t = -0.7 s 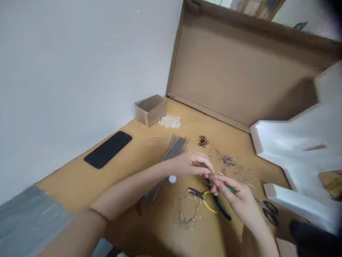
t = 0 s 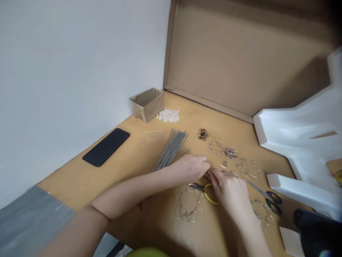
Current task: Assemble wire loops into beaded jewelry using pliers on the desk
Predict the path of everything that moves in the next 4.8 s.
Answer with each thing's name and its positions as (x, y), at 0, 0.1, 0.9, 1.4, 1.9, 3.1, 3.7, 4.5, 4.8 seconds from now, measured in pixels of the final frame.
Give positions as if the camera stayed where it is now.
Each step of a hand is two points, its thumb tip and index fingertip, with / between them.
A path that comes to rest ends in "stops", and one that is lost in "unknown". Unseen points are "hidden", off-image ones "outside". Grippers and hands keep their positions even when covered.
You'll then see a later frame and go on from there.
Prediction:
short thin wire piece: (209, 169) (209, 168) (213, 165) (214, 166) (215, 166) (217, 165) (216, 162) (211, 168) (209, 169)
left hand: (205, 171)/(201, 173) (207, 168)/(204, 172) (213, 166)/(210, 166) (211, 168)/(208, 169) (213, 168)/(207, 169) (215, 167)/(212, 170) (214, 163)/(211, 164) (210, 161)/(208, 162) (211, 163)/(208, 164)
right hand: (213, 172)/(210, 175) (213, 170)/(211, 173) (217, 167)/(213, 167) (218, 168)/(214, 169) (222, 168)/(218, 167) (225, 168)/(219, 162) (224, 169)/(218, 164) (219, 171)/(212, 171) (210, 171)/(208, 180)

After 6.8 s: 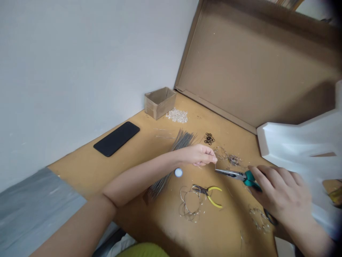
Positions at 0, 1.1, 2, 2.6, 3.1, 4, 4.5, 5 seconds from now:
green-handled long-nose pliers: (247, 178) (247, 178) (251, 185) (248, 185) (248, 186) (231, 187) (236, 195) (236, 195)
short thin wire piece: (215, 165) (216, 165) (221, 162) (221, 164) (222, 161) (223, 171) (224, 181) (220, 181)
left hand: (222, 161)/(213, 162) (223, 162)/(213, 162) (220, 160)/(216, 164) (220, 163)/(217, 166) (221, 159)/(216, 162) (224, 166)/(220, 166) (225, 179)/(222, 178) (223, 188)/(215, 186)
right hand: (250, 179)/(249, 169) (253, 177)/(249, 168) (257, 190)/(249, 176) (258, 191)/(247, 178) (250, 191)/(244, 184) (230, 189)/(232, 183) (233, 179)/(228, 173) (221, 181)/(215, 176)

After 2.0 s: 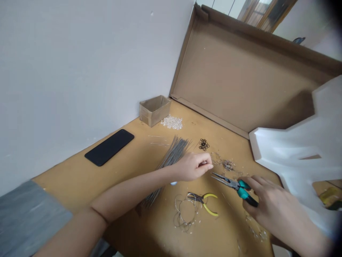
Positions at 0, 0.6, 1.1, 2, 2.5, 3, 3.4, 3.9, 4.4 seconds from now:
green-handled long-nose pliers: (242, 190) (239, 190) (240, 191) (226, 193) (230, 203) stops
linked wire loop assembly: (186, 213) (186, 213) (186, 213) (186, 213) (186, 213) (186, 213) (186, 213) (187, 210) (206, 206)
short thin wire piece: (213, 168) (213, 170) (213, 167) (215, 177) (217, 188) (213, 188) (208, 189) (209, 186) (223, 193)
left hand: (212, 167)/(208, 170) (212, 170)/(209, 173) (213, 165)/(209, 168) (216, 172)/(212, 173) (218, 185)/(215, 184) (216, 195)/(209, 193) (192, 186)/(190, 188) (179, 198)/(179, 196) (206, 187)/(205, 188)
right hand: (248, 195)/(241, 181) (250, 196)/(239, 184) (243, 197)/(237, 189) (225, 196)/(227, 189) (225, 185)/(221, 179) (213, 188)/(209, 183) (210, 188)/(208, 191) (212, 187)/(208, 190) (227, 196)/(221, 197)

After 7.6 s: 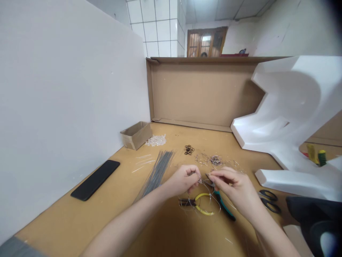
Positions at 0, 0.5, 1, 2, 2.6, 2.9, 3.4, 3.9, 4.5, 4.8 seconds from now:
left hand: (200, 178)/(198, 181) (201, 177)/(198, 181) (200, 177)/(200, 178) (201, 164)/(201, 172) (201, 167)/(202, 172) (203, 174)/(200, 175) (200, 174)/(201, 179) (201, 170)/(200, 176) (200, 177)/(201, 176) (201, 176)/(200, 174)
right hand: (212, 177)/(208, 178) (212, 176)/(209, 178) (208, 178)/(204, 180) (212, 176)/(208, 179) (213, 176)/(212, 179) (210, 175)/(211, 177) (213, 174)/(215, 172) (209, 173)/(212, 174) stops

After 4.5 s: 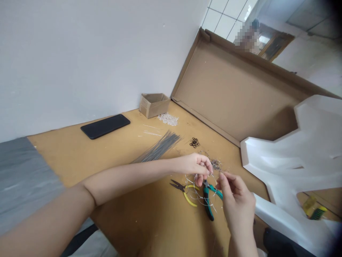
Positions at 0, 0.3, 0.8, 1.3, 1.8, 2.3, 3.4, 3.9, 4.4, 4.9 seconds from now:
short thin wire piece: (218, 171) (219, 171) (220, 171) (221, 172) (221, 171) (215, 175) (215, 177) (221, 178) (221, 178) (218, 179)
left hand: (209, 174)/(211, 174) (210, 174)/(211, 172) (210, 177)/(211, 174) (214, 172)/(209, 171) (213, 166)/(206, 172) (210, 164)/(203, 169) (212, 169)/(207, 174) (206, 177)/(208, 178) (203, 179)/(206, 178) (205, 172)/(206, 172)
right hand: (221, 177)/(220, 177) (222, 176)/(220, 176) (221, 177)/(220, 176) (223, 177)/(222, 177) (226, 177)/(223, 177) (217, 179)/(214, 183) (217, 180)/(215, 187) (224, 179)/(221, 184) (223, 181)/(221, 181) (220, 183)/(221, 169)

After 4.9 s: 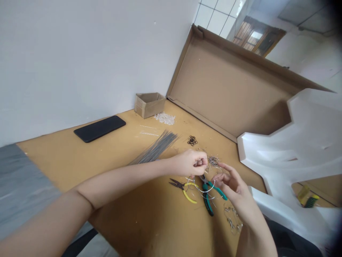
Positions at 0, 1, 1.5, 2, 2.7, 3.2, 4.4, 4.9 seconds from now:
linked wire loop assembly: (201, 185) (201, 185) (200, 185) (203, 185) (201, 187) (201, 187) (206, 192) (197, 195)
short thin wire piece: (215, 176) (213, 176) (215, 173) (215, 170) (218, 172) (219, 173) (216, 173) (208, 174)
left hand: (203, 169)/(203, 169) (203, 170)/(203, 170) (204, 171)/(203, 169) (203, 170)/(202, 170) (203, 172)/(203, 172) (202, 173)/(203, 174) (210, 182)/(212, 175) (208, 189)/(205, 185)
right hand: (217, 179)/(218, 165) (217, 178)/(217, 166) (218, 177)/(220, 177) (217, 176)/(218, 179) (220, 177)/(220, 181) (221, 177)/(221, 180) (219, 176)/(218, 180) (210, 177)/(208, 181)

